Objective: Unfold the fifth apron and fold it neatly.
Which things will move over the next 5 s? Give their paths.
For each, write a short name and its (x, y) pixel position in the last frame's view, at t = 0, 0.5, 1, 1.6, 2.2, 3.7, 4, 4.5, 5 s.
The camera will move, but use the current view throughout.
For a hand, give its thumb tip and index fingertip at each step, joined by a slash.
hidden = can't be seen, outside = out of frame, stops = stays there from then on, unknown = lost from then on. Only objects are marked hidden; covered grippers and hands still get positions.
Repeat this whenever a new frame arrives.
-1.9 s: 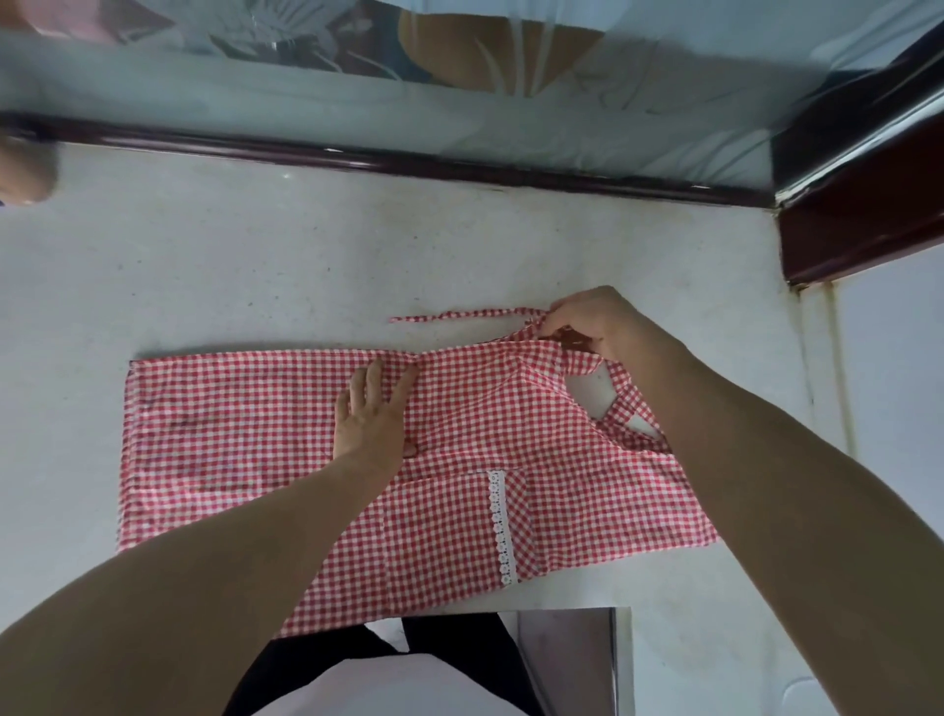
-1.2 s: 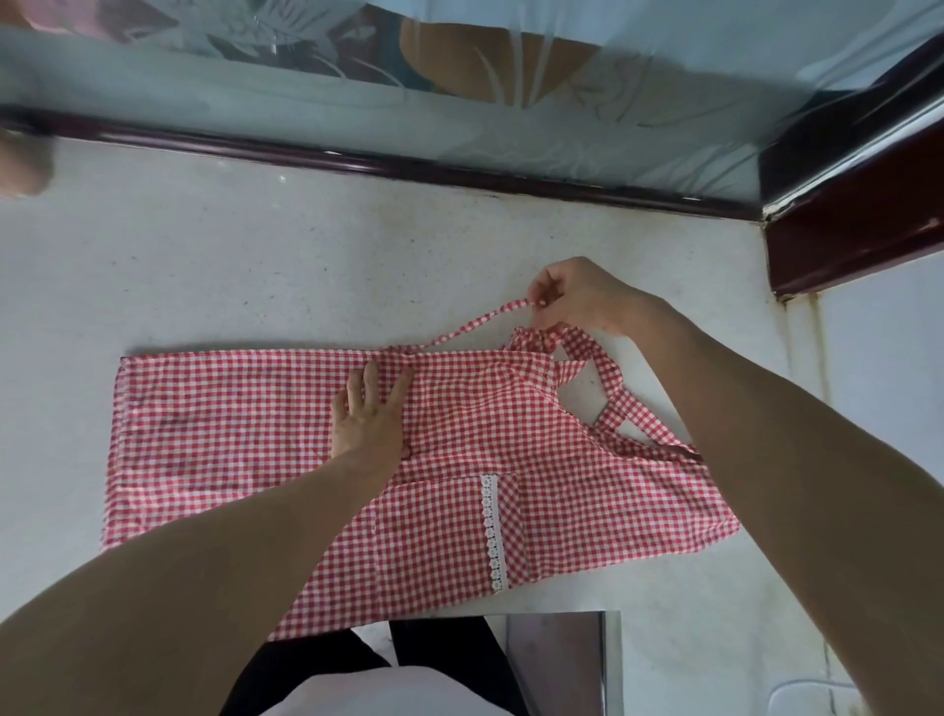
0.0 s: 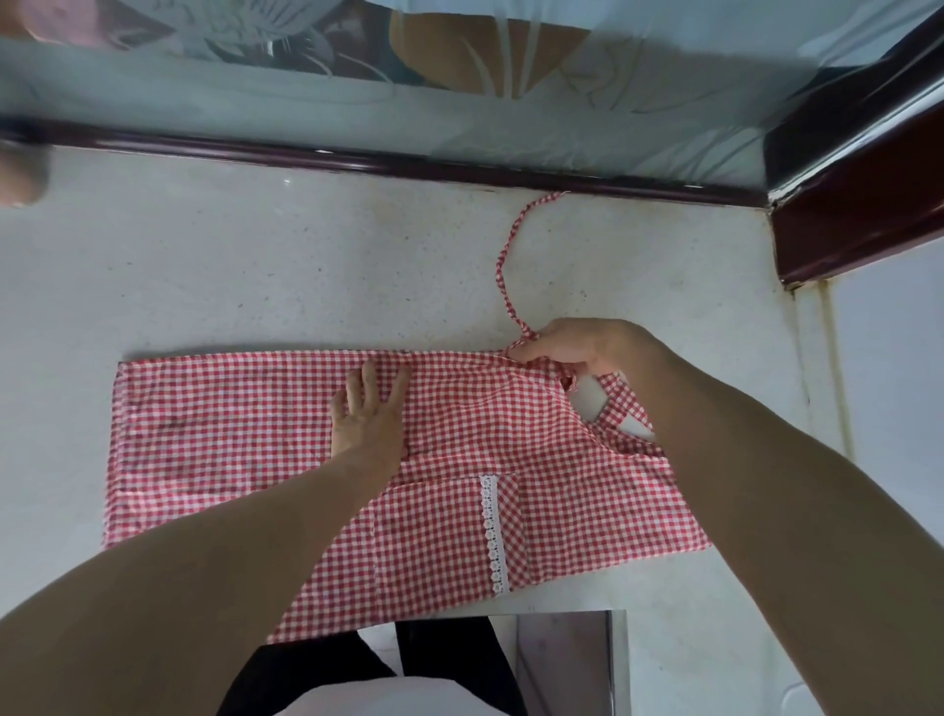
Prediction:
red and white checked apron: (413, 465) (413, 465) (410, 461) (410, 462) (407, 455) (415, 469) (417, 476) (421, 485) (425, 482)
left hand: (399, 431)/(398, 359) (395, 434)/(399, 360) (392, 425)/(399, 357) (397, 429)/(399, 359) (390, 425)/(398, 358) (401, 440)/(401, 360) (407, 446)/(404, 362) (401, 445)/(427, 367) (488, 458)/(496, 381)
right hand: (502, 358)/(515, 363) (514, 367)/(515, 364) (496, 314)/(488, 311) (505, 333)/(487, 298) (530, 214)/(525, 216) (551, 433)/(554, 417) (665, 456)/(676, 472) (655, 427)/(641, 422) (552, 384)/(560, 398)

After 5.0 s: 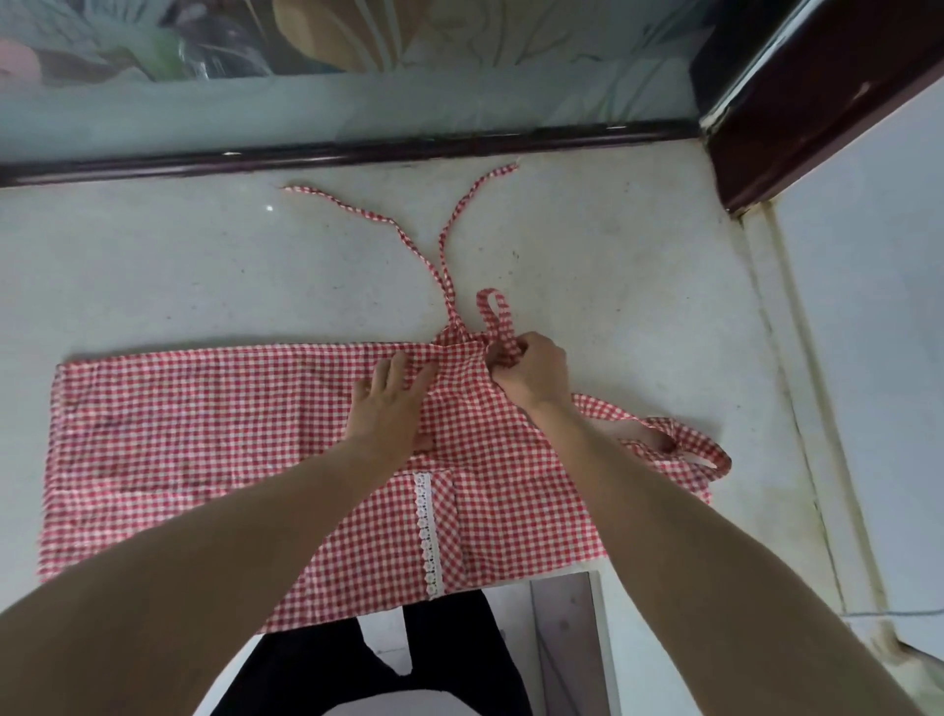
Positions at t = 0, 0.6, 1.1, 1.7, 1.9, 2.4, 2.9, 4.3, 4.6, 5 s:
red and white checked apron: (369, 465) (365, 462) (365, 465) (370, 466) (367, 465) (371, 474) (383, 468) (385, 449) (359, 450) (382, 461)
left hand: (435, 434)/(431, 354) (430, 435)/(424, 345) (416, 421)/(443, 347) (419, 423)/(447, 345) (415, 420)/(449, 345) (536, 450)/(559, 427) (560, 457)/(562, 446) (534, 483)/(494, 383) (501, 471)/(470, 383) (460, 495)/(389, 399)
right hand: (489, 349)/(501, 362) (700, 321)/(709, 318) (743, 339)/(746, 346) (620, 442)/(628, 444) (652, 470)/(669, 466) (631, 486)/(646, 485) (630, 487)/(649, 484) (563, 509)/(621, 462) (571, 499)/(611, 463) (623, 473)/(664, 454)

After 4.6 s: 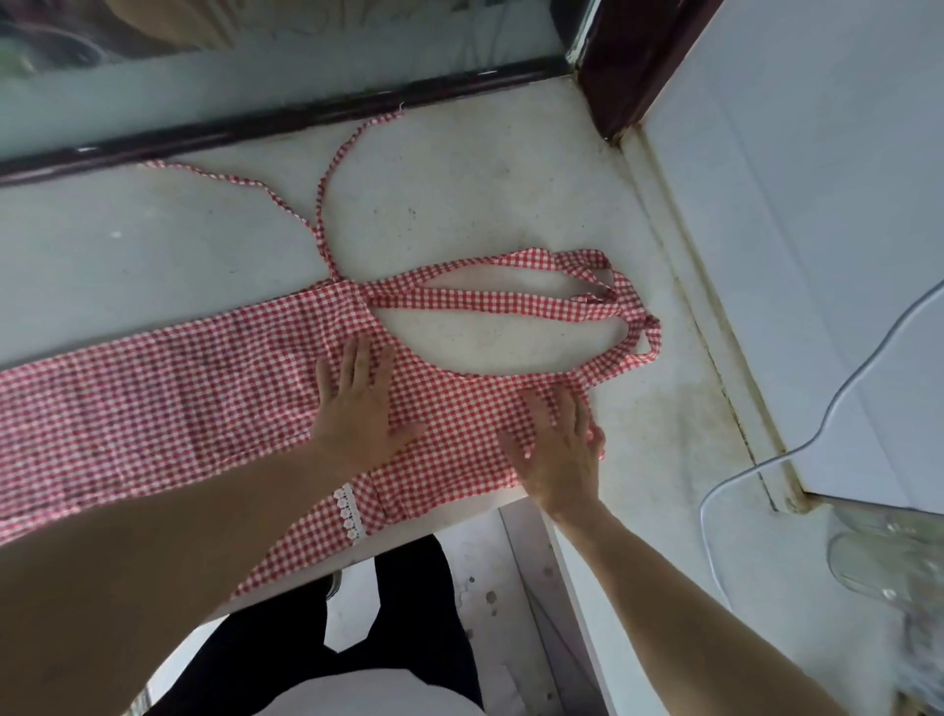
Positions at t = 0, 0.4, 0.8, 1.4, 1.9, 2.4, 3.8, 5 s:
red and white checked apron: (280, 425) (309, 432) (311, 433) (312, 426) (310, 427) (311, 433) (326, 416) (328, 416)
left hand: (428, 418)/(384, 341) (393, 449)/(306, 371) (433, 394)/(377, 306) (423, 406)/(373, 311) (423, 406)/(373, 311) (421, 405)/(372, 309) (488, 312)/(481, 250) (488, 314)/(482, 252)
right hand: (501, 431)/(535, 391) (546, 397)/(583, 374) (547, 331)/(545, 325) (489, 261)/(495, 255) (516, 315)/(509, 286) (556, 241)/(550, 217) (607, 227)/(626, 216) (588, 200)/(602, 192)

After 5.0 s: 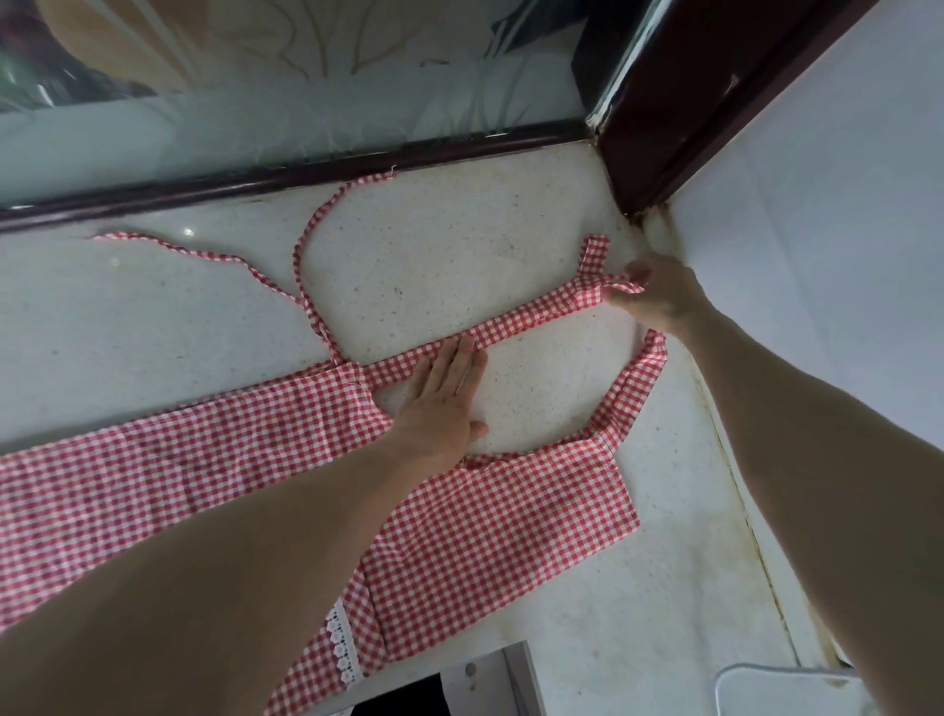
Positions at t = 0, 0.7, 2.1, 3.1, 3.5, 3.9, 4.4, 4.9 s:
red and white checked apron: (277, 542) (278, 543) (223, 561) (213, 561) (214, 553) (197, 563) (161, 599) (192, 532)
left hand: (479, 416)/(476, 346) (480, 416)/(475, 346) (185, 593)/(157, 533) outside/(172, 636) (109, 689)/(140, 667) outside/(33, 701) outside outside
right hand: (603, 290)/(619, 279) (629, 316)/(644, 284) (248, 619)/(244, 527) (296, 614)/(298, 606) (319, 691)/(303, 618) (394, 608)/(380, 580) (318, 534)/(336, 551) (351, 422)/(378, 438)

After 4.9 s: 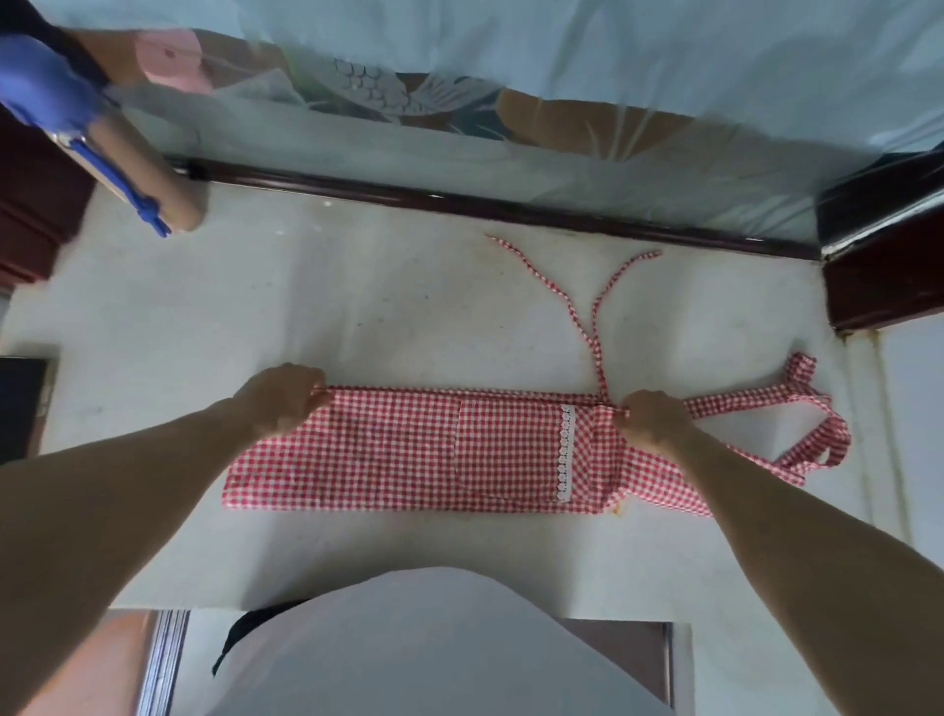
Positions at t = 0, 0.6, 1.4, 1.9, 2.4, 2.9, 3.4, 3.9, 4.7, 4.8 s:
red and white checked apron: (501, 450) (505, 440) (461, 451) (429, 449) (439, 452) (444, 448) (456, 451) (450, 448) (469, 445) (465, 446)
left hand: (331, 389)/(320, 386) (332, 376)/(314, 384) (420, 456)/(422, 404) (461, 477)/(438, 401) (472, 489)/(450, 412) (475, 482)/(448, 406) (465, 455)/(458, 396) (586, 432)/(577, 399) (568, 394)/(549, 377) (522, 396)/(489, 383)
right hand: (617, 413)/(630, 432) (608, 396)/(624, 413) (456, 479)/(481, 425) (586, 508)/(651, 451) (683, 504)/(691, 491) (771, 510)/(787, 508) (754, 443)/(784, 454) (701, 429)/(696, 423) (684, 422)/(696, 426) (691, 426)/(702, 434)

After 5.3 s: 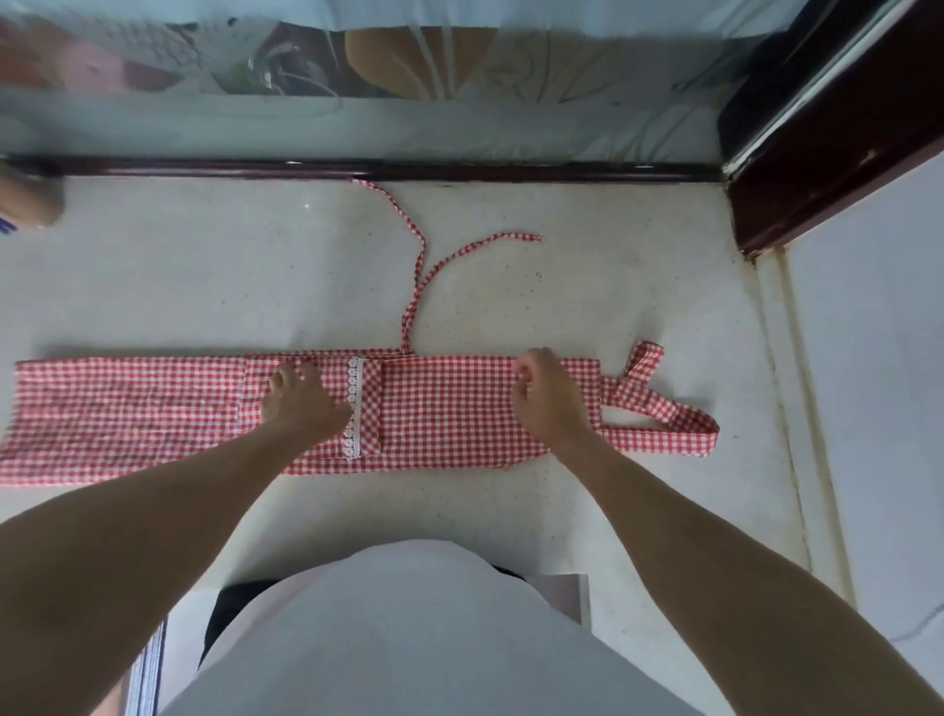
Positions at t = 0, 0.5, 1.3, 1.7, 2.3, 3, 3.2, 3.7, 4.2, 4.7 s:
red and white checked apron: (314, 413) (309, 414) (297, 408) (296, 403) (288, 475) outside outside (292, 645) (318, 484) (346, 429)
left hand: (350, 404)/(306, 359) (295, 469)/(274, 404) (261, 471)/(254, 411) (224, 439)/(243, 407) (134, 485)/(145, 477) outside outside (131, 587)/(82, 604) (151, 432)/(141, 417) (214, 401)/(189, 356)
right hand: (519, 380)/(518, 367) (467, 442)/(472, 397) (373, 419)/(379, 399) (360, 434)/(370, 400) (436, 526)/(443, 514) outside outside (512, 615)/(513, 642) (454, 449)/(504, 463) (460, 382)/(462, 361)

